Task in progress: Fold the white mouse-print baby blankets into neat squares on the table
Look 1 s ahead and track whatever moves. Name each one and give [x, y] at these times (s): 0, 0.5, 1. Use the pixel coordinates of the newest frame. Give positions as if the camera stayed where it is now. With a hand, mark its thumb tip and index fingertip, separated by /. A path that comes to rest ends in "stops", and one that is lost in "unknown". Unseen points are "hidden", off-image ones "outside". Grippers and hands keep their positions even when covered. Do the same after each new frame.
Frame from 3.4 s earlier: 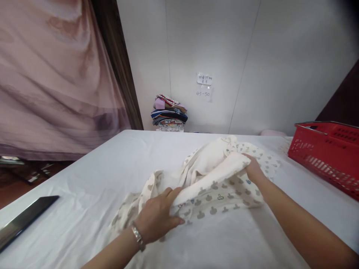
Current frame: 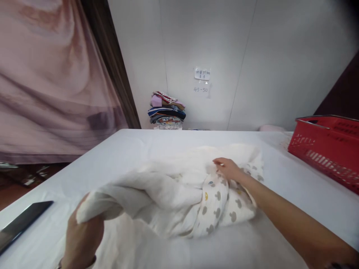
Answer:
white mouse-print baby blanket: [185, 194] [182, 196] [194, 191]
right hand: [218, 165]/[212, 162] [190, 146]/[190, 145] [217, 148]/[218, 144]

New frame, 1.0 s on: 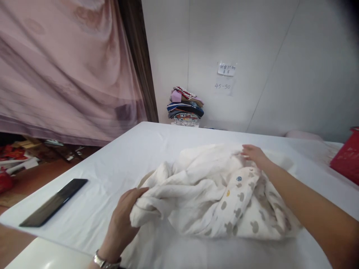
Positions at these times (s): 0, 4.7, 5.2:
white mouse-print baby blanket: [213, 194] [236, 199] [245, 205]
left hand: [148, 207]/[147, 193] [128, 222]/[138, 218] [126, 220]/[144, 205]

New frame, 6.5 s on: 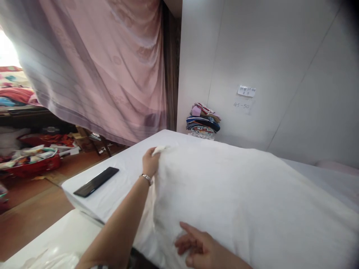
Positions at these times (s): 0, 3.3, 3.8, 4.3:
white mouse-print baby blanket: [241, 205] hidden [229, 191] [229, 193]

